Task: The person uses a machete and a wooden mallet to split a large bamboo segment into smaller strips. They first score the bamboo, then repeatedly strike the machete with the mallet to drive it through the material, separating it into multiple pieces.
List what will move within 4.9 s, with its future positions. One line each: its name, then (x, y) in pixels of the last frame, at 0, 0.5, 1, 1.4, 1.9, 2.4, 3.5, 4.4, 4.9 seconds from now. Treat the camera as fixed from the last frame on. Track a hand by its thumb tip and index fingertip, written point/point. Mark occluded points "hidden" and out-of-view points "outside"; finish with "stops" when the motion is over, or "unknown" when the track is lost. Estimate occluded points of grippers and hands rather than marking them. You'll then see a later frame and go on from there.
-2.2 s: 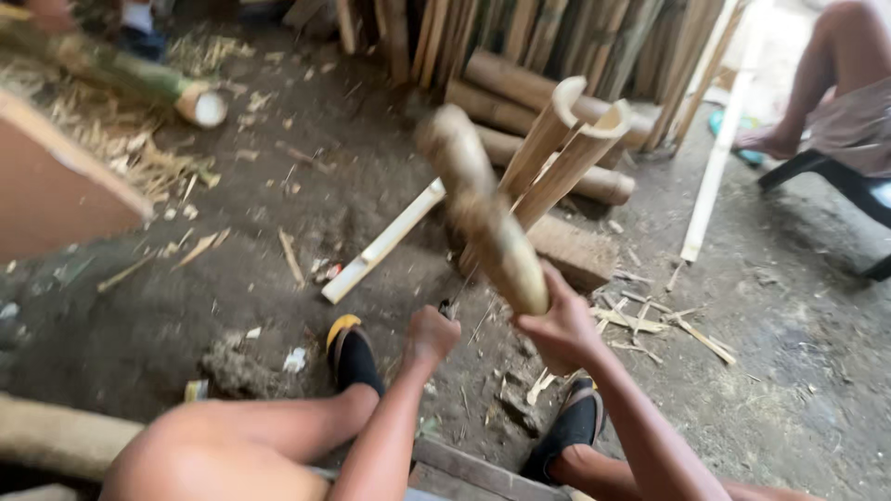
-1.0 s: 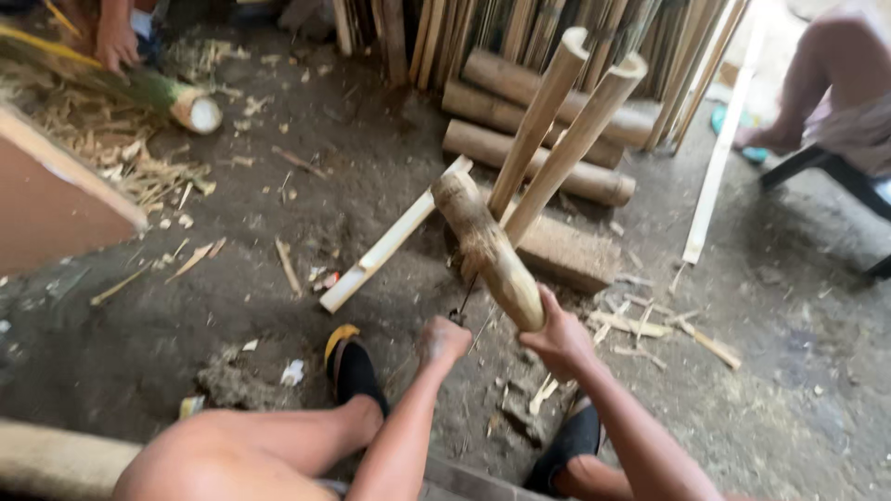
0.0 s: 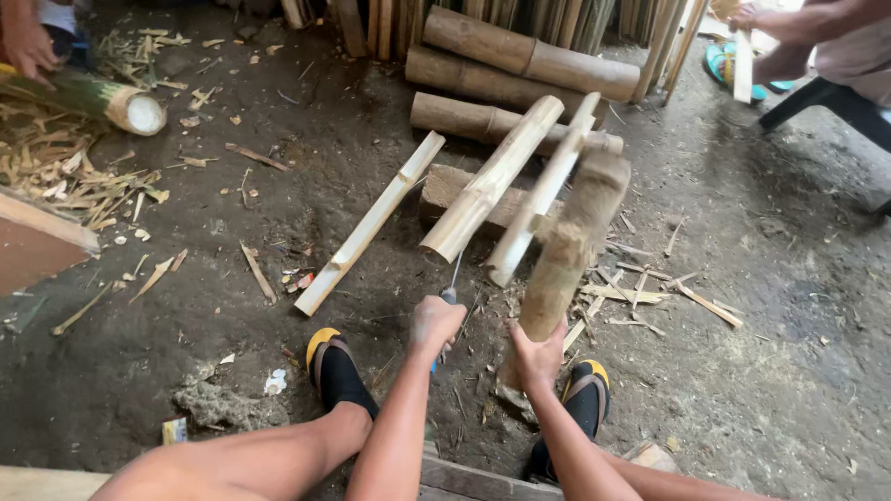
wooden log mallet: (567, 257) (549, 267) stops
machete with black and blue handle: (452, 283) (472, 319) (520, 328) (512, 233) (532, 219) (528, 195) (490, 197) (487, 191) (498, 148)
bamboo half with tan outer skin: (494, 177) (494, 177) (494, 177) (517, 111) (474, 83) (433, 78) (473, 223) (465, 213) (453, 203)
left hand: (457, 312)/(451, 319) (485, 352)/(477, 362) (476, 293)/(468, 306) (471, 257)/(444, 216) (473, 284)/(425, 257) (466, 159)/(459, 144) (480, 260)/(483, 234) (485, 253)/(487, 226) (487, 241)/(489, 232)
right hand: (513, 324)/(559, 308) (490, 314)/(502, 308) (527, 337)/(526, 326) (498, 256)/(507, 252) (512, 248)/(520, 244) (505, 245)/(518, 232) (497, 323)/(509, 282) (494, 317)/(509, 285) (523, 283)/(549, 271)

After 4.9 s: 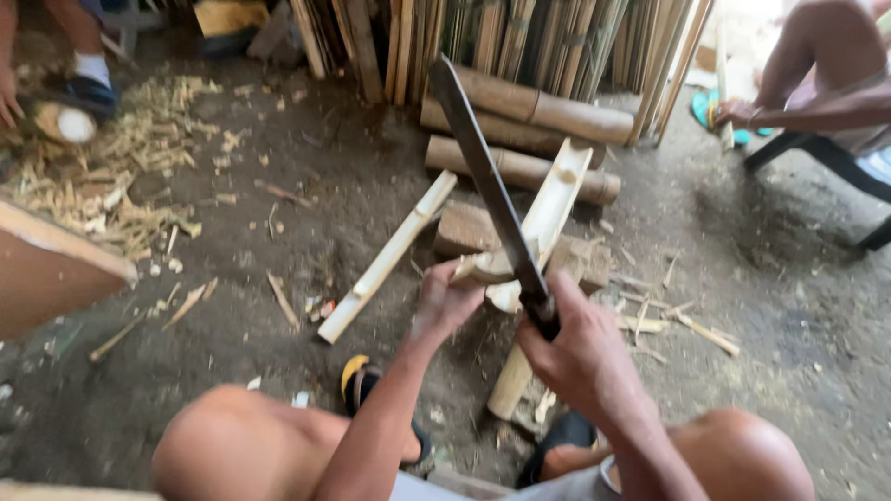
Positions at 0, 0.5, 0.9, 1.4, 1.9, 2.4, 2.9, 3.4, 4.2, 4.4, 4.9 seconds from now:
machete with black and blue handle: (501, 209) (457, 219) (642, 136) (553, 145) (470, 273) (479, 296) (464, 289) (437, 280) (430, 279) (443, 166) (435, 249)
bamboo half with tan outer skin: (480, 270) (462, 282) (537, 216) (513, 229) (513, 266) (474, 252) (519, 242) (460, 229) (430, 220) (518, 139) (468, 217)
left hand: (490, 283)/(492, 275) (457, 312)/(428, 274) (464, 303)/(452, 297) (437, 58)/(421, 83) (433, 216)/(427, 237) (419, 227)/(413, 238) (417, 210)/(417, 226) (476, 268)/(463, 232) (454, 250)/(432, 234) (514, 195)/(490, 182) (482, 249)/(462, 229)
right hand: (528, 322)/(549, 311) (508, 290)/(524, 274) (583, 277)/(580, 255) (598, 228)/(605, 193) (526, 303)/(520, 289) (501, 324)/(500, 305) (525, 342)/(524, 320) (451, 328)/(460, 314) (451, 325)/(457, 315) (471, 282)/(476, 268) (461, 320)/(467, 307)

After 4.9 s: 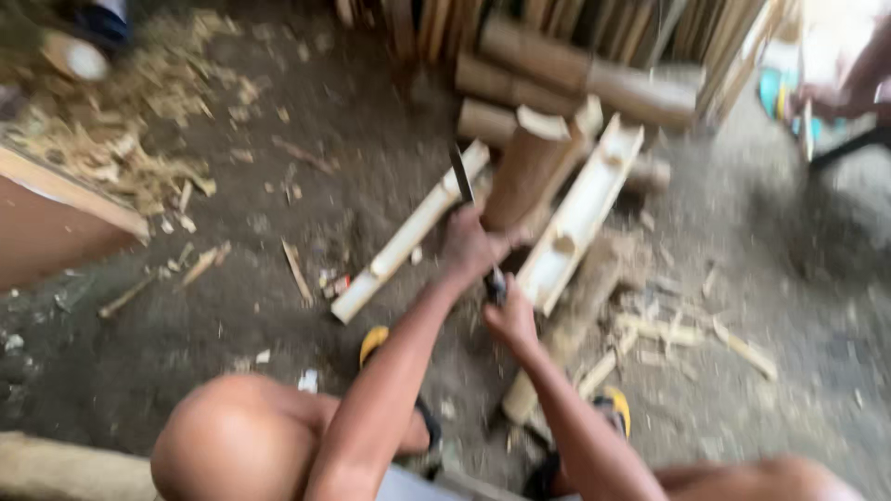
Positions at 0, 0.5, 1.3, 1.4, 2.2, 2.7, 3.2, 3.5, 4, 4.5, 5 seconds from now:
machete with black and blue handle: (473, 216) (476, 249) (467, 231) (464, 224) (479, 238) (459, 307) (463, 328) (472, 285) (482, 314) (487, 302) (487, 302)
bamboo half with tan outer skin: (522, 188) (508, 192) (504, 194) (505, 174) (541, 153) (444, 200) (436, 177) (429, 123) (418, 98) (437, 169) (451, 220)
left hand: (533, 226)/(512, 200) (537, 216)/(524, 165) (513, 225)/(498, 193) (515, 231)/(500, 201) (516, 222)/(495, 198) (476, 231)/(460, 218) (465, 204)/(454, 196) (474, 171)/(463, 167) (467, 152)/(456, 151) (459, 146)/(443, 145) (442, 221)/(423, 216)
right hand: (492, 295)/(501, 283) (483, 289)/(495, 260) (477, 297)/(485, 282) (479, 291)/(488, 279) (486, 296)/(495, 287) (467, 331)/(473, 321) (470, 355)/(476, 343) (471, 320)/(482, 311) (482, 351)/(492, 336) (403, 280)/(447, 251) (384, 262)/(388, 263)

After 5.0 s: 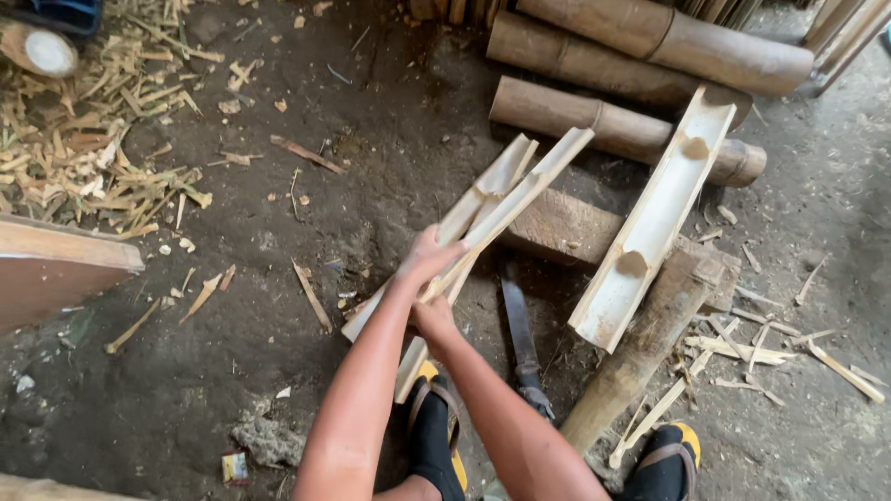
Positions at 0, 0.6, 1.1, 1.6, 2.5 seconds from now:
wooden log mallet: (640, 351) (640, 351) (640, 351) (644, 360) (728, 422)
bamboo half with tan outer skin: (480, 237) (446, 244) (437, 238) stops
left hand: (470, 247)/(447, 233) (457, 296)/(422, 266) (512, 251)/(509, 250) (601, 309)/(591, 297) (565, 393)/(548, 360)
right hand: (404, 299)/(410, 293) (455, 316)/(460, 303) (527, 267)/(528, 257) (639, 357)/(670, 345) (568, 314)/(595, 300)

